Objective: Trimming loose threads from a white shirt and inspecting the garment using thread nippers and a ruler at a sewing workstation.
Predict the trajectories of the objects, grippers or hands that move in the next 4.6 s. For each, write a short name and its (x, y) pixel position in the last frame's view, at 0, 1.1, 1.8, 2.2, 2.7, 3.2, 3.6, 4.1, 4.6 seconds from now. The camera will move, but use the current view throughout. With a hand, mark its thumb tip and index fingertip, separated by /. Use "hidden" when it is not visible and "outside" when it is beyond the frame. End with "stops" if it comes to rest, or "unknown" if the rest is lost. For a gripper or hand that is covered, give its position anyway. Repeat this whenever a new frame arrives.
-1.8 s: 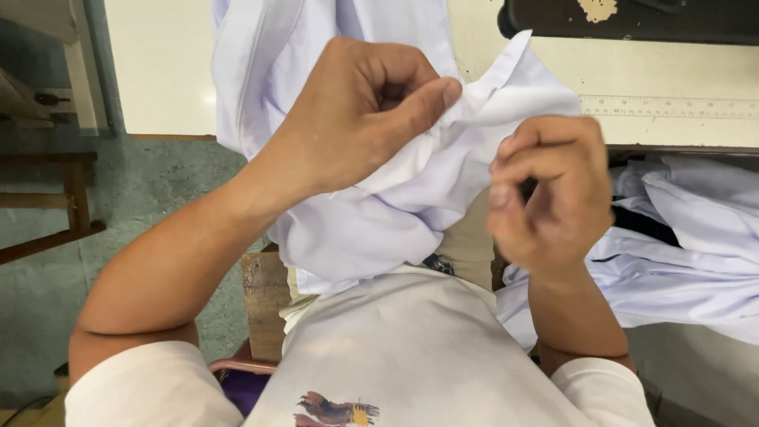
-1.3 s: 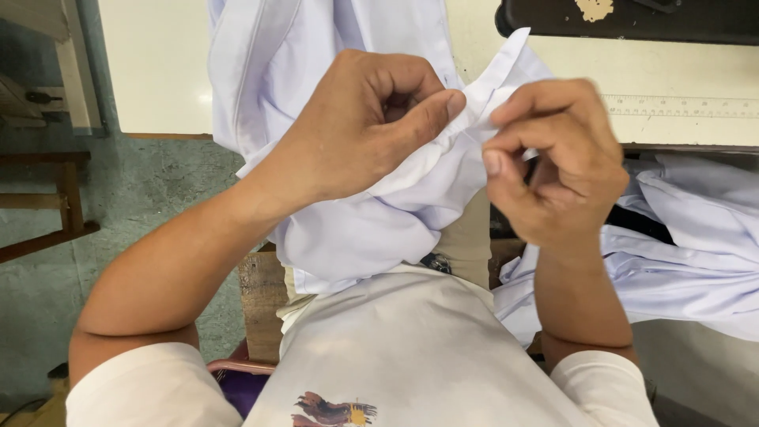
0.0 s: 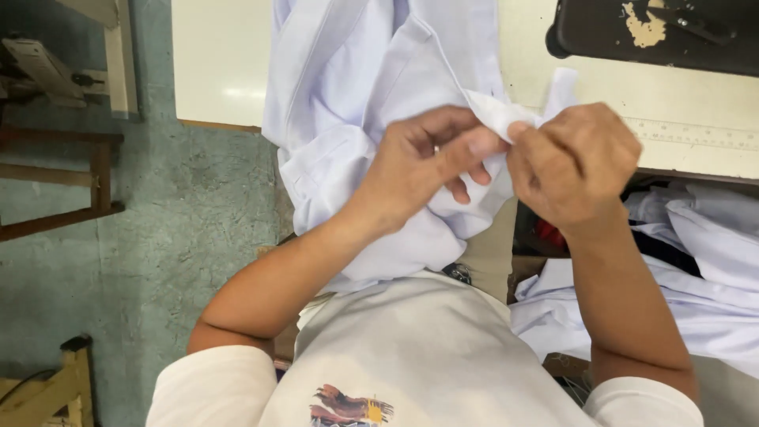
white shirt: (391, 148) (400, 138) (398, 142) (406, 150) (418, 138) (413, 141) (415, 138) (401, 149) (400, 150)
left hand: (492, 144)/(499, 143) (485, 170)/(472, 180) (453, 150)/(456, 171) (477, 167)/(499, 48) (431, 129)/(419, 121) (486, 145)/(461, 150) (487, 93)/(422, 124) (481, 82)/(416, 110) (460, 174)/(464, 143)
right hand: (518, 122)/(513, 127) (517, 143)/(523, 148) (503, 168)/(527, 136) (532, 131)/(512, 127) (555, 126)/(567, 118) (526, 86)/(535, 91) (491, 185)/(490, 132) (487, 132)/(492, 143) (542, 149)/(541, 146)

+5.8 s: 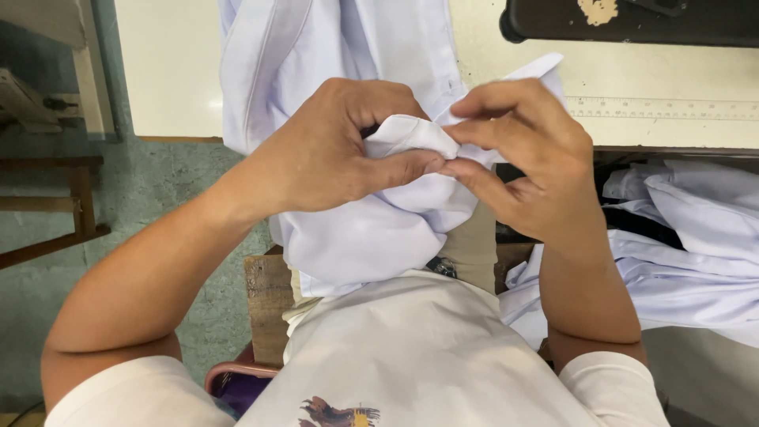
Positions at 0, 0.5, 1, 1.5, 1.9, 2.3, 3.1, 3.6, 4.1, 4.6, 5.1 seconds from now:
white shirt: (362, 154) (391, 131) (385, 131) (370, 138) (372, 134) (376, 127) (365, 133) (362, 141) (357, 143) (346, 129) (354, 126)
left hand: (442, 158)/(428, 157) (451, 151)/(439, 147) (452, 163)/(448, 152) (447, 165)/(451, 144) (449, 170)/(446, 159) (430, 129)/(390, 139) (424, 178)/(424, 183) (438, 162)/(440, 149) (430, 161)/(417, 180) (416, 166)/(408, 194) (387, 154)/(382, 189)
right hand: (444, 167)/(456, 128) (458, 192)/(490, 151) (458, 164)/(467, 142) (464, 177)/(481, 148) (497, 162)/(500, 166) (504, 97)/(504, 104) (474, 118)/(446, 130) (450, 150)/(456, 135) (471, 135)/(478, 131) (433, 150)/(431, 141) (479, 110)/(480, 121)

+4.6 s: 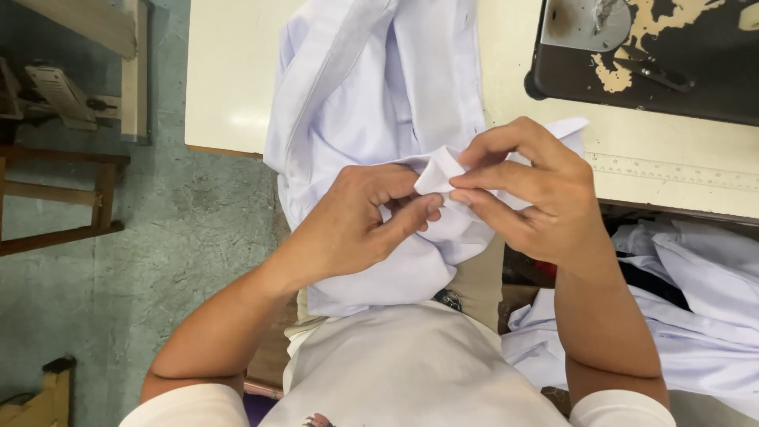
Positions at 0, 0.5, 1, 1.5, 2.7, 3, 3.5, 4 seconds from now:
white shirt: (379, 160) (388, 159) (387, 163) (389, 163) (391, 168) (392, 170) (387, 170) (390, 164)
left hand: (441, 200)/(429, 225) (415, 187)/(405, 218) (453, 158)/(452, 157) (456, 170)/(446, 165) (451, 166)/(412, 195) (441, 148)/(404, 182) (442, 157)/(440, 174) (422, 221)/(429, 239)
right hand: (457, 188)/(455, 180) (502, 157)/(501, 167) (495, 154)/(483, 150) (470, 170)/(504, 127) (475, 155)/(485, 167) (527, 190)/(535, 190) (463, 176)/(475, 149) (484, 171)/(482, 181)

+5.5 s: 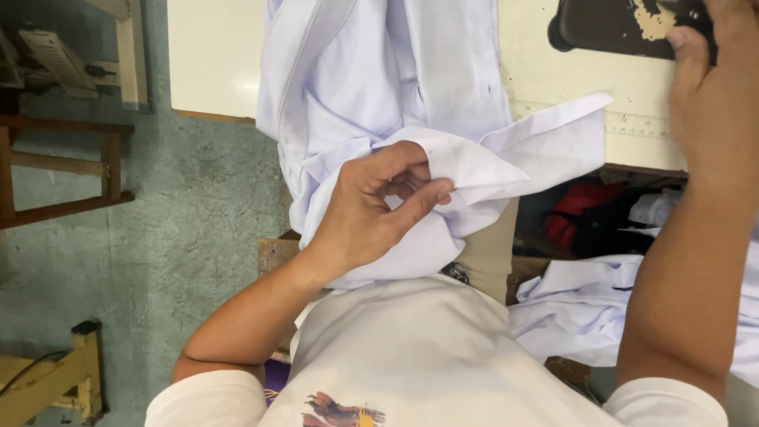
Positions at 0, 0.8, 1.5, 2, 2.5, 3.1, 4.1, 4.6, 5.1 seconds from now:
white shirt: (397, 142) (384, 146) (411, 115) (438, 79) (416, 95) (418, 126) (396, 117) (401, 124) (401, 123)
black thread nippers: hidden (472, 167) (650, 28) stops
short yellow ruler: hidden hidden outside outside outside hidden (461, 202) (463, 196) (454, 195)
left hand: (447, 187)/(430, 189) (407, 165)/(420, 174) (421, 120)/(411, 113) (441, 78)/(421, 88) (427, 99)/(405, 115) (452, 117)/(449, 104) (424, 130)/(437, 117) stops

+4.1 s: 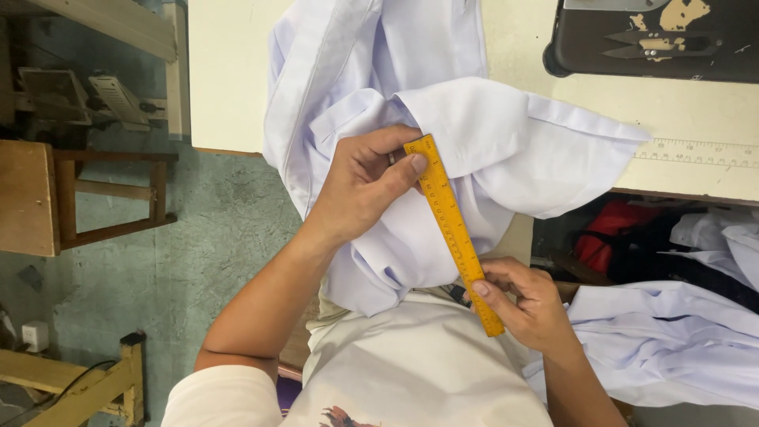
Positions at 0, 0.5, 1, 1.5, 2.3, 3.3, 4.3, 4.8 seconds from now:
white shirt: (397, 148) (404, 154) (404, 153) (403, 151) (404, 157) (418, 137) (399, 151) (397, 158)
black thread nippers: (664, 45) (664, 45) (664, 45) (664, 45) (664, 45) (664, 45) (510, 206) (500, 208)
short yellow ruler: (454, 235) (457, 228) (450, 226) (448, 228) (448, 231) outside hidden hidden
left hand: (424, 160)/(439, 147) (422, 161)/(439, 145) (420, 160)/(435, 144) (418, 162)/(430, 141) (423, 169)/(429, 139) (444, 147)/(434, 152) (469, 196)/(465, 176) (450, 194)/(455, 179)
right hand: (477, 286)/(469, 273) (478, 277)/(469, 265) (473, 282)/(464, 269) (474, 286)/(466, 272) (471, 284)/(462, 271) (704, 36)/(721, 30) (496, 203)/(500, 203) (488, 203)/(497, 204)

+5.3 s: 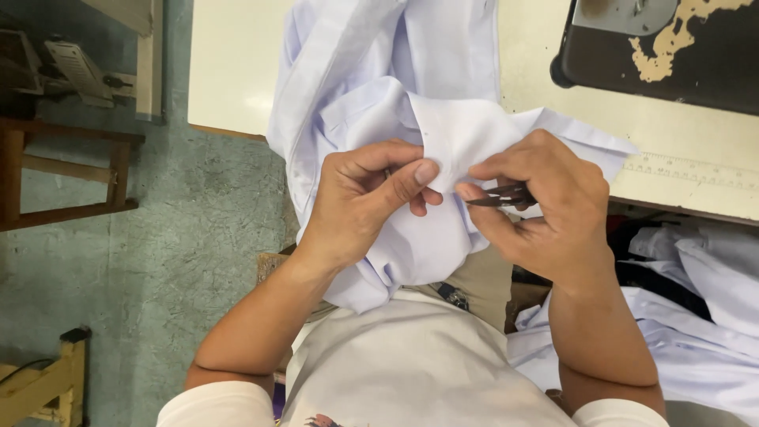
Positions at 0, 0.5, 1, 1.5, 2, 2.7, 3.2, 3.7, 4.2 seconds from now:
white shirt: (397, 142) (396, 141) (397, 139) (396, 135) (397, 132) (396, 136) (396, 138) (401, 137) (410, 122)
black thread nippers: (504, 197) (484, 177) (499, 178) (482, 163) (478, 154) (475, 156) (471, 159) (503, 175) (629, 145)
left hand: (429, 171)/(437, 168) (432, 172)/(427, 136) (429, 171)/(424, 153) (422, 154)/(403, 110) (425, 144)/(411, 95) (423, 146)/(408, 97) (424, 148)/(408, 98) (422, 150)/(400, 103) (511, 105)/(514, 137)
right hand: (462, 179)/(477, 175) (449, 187)/(467, 165) (467, 189)/(479, 161) (459, 158)/(463, 149) (458, 151)/(460, 145) (456, 152)/(457, 150) (453, 156)/(453, 155) (476, 169)/(475, 151) (594, 135)/(611, 116)

